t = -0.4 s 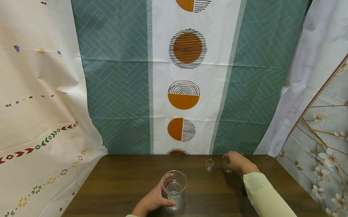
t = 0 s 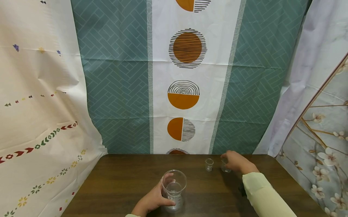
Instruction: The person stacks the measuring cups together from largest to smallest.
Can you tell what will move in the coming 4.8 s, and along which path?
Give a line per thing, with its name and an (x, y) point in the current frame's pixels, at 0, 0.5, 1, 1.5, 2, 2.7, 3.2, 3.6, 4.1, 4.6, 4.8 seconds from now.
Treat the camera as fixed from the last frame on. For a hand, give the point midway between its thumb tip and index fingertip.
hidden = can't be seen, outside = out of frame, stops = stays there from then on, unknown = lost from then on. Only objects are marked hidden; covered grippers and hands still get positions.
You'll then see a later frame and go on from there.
medium clear glass measuring cup: (226, 165) (224, 165) (221, 164) (218, 164) (215, 163) (211, 163) (210, 164) (208, 164) (206, 164) (204, 164) (202, 165)
right hand: (223, 164) (221, 164) (217, 163) (215, 163) (211, 162) (207, 162) (205, 162) (204, 161) (201, 161) (199, 162) (198, 162)

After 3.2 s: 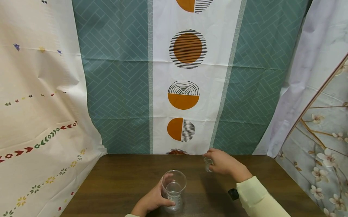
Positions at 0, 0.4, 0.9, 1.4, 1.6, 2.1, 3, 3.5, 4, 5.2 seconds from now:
medium clear glass measuring cup: (209, 164) (208, 164) (205, 164) (203, 164) (202, 165) (199, 165) (191, 166) (187, 167) (183, 169) (177, 176)
right hand: (205, 162) (204, 162) (201, 161) (199, 162) (198, 162) (194, 162) (187, 163) (183, 164) (179, 166) (174, 173)

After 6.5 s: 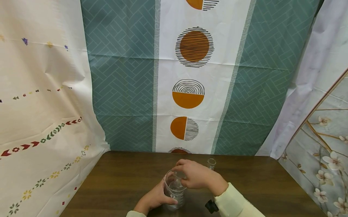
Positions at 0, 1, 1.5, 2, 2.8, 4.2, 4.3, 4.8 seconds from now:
medium clear glass measuring cup: (178, 180) (176, 183) (175, 184) (175, 185) (175, 186) (175, 189) stops
right hand: (175, 176) (173, 180) (172, 181) (171, 182) (170, 184) (170, 186) stops

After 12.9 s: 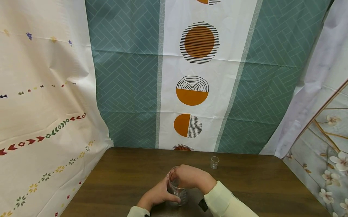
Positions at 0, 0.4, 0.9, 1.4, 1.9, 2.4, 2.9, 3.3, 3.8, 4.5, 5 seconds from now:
right hand: (172, 187) (172, 187) (172, 187) (173, 186) (173, 187) (173, 186) (174, 185) (174, 184) (176, 179) (175, 171) (176, 167)

